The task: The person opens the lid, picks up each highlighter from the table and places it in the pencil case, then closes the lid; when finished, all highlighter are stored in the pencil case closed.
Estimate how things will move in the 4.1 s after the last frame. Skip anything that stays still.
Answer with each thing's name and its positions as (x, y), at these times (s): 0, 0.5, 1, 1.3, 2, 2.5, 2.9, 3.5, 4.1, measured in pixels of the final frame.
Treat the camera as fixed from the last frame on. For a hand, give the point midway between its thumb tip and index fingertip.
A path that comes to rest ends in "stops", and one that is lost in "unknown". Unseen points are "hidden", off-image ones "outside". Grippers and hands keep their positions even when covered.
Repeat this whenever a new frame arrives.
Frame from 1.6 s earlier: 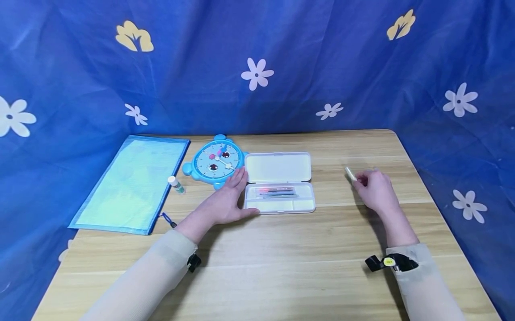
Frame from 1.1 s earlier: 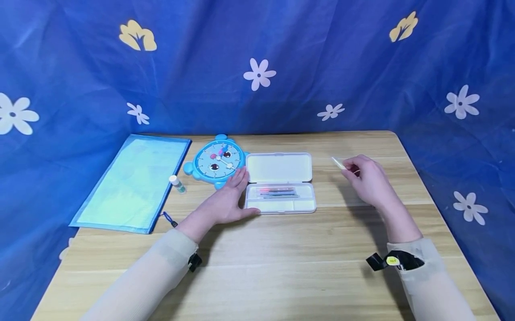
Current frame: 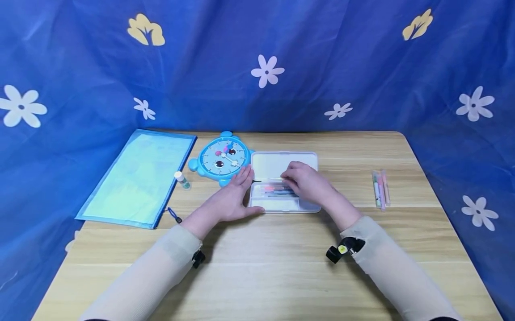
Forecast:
right hand: (269, 180) (260, 186) (261, 187) (263, 186) (263, 187) (265, 185) (283, 180) (336, 175) (376, 178)

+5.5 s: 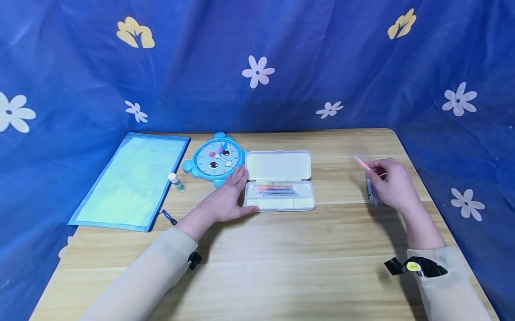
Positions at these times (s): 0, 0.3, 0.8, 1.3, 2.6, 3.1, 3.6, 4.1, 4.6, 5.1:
peach highlighter: (370, 171) (342, 173) (299, 184) (272, 198) (275, 207) stops
pink highlighter: (375, 193) (375, 193) (375, 193) (375, 193) (375, 193) (375, 193) (375, 193) (374, 188) (375, 184) (375, 174)
right hand: (355, 169) (327, 174) (285, 186) (257, 200) (283, 190) (334, 175) (357, 178) (363, 184) (362, 185) (361, 171)

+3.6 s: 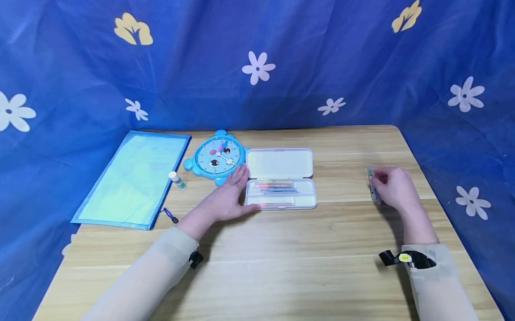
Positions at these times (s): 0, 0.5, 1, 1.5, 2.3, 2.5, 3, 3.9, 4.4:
pink highlighter: (376, 185) (376, 186) (378, 182) (378, 172) (303, 176) (293, 182) (272, 198) stops
right hand: (359, 175) (365, 182) (365, 183) (363, 169) (288, 177) (276, 182) (256, 200) stops

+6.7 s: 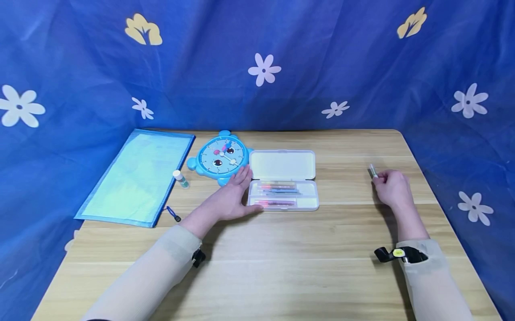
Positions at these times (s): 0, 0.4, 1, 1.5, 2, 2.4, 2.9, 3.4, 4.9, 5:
green highlighter: (376, 179) (374, 169) (339, 164) (304, 170) (281, 189) (276, 198) stops
right hand: (364, 178) (359, 166) (324, 163) (290, 172) (263, 188) (256, 200) (256, 202) (256, 201) (278, 183) (285, 178)

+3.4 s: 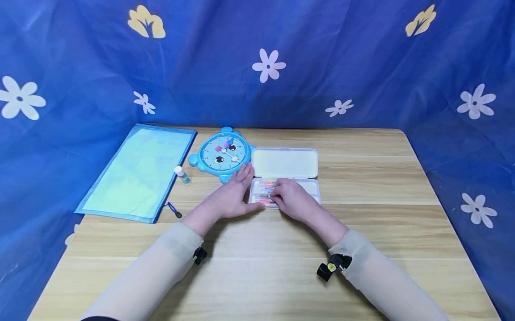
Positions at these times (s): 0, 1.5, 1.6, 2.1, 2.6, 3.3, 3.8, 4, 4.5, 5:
right hand: (257, 199) (280, 181) (287, 176) (309, 161) (305, 165) (305, 165) (306, 167) (306, 168) (307, 171) (309, 176)

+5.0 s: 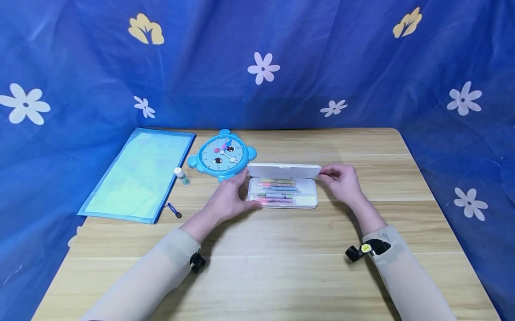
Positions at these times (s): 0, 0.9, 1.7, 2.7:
right hand: (306, 175) (305, 185) (300, 189) (298, 191)

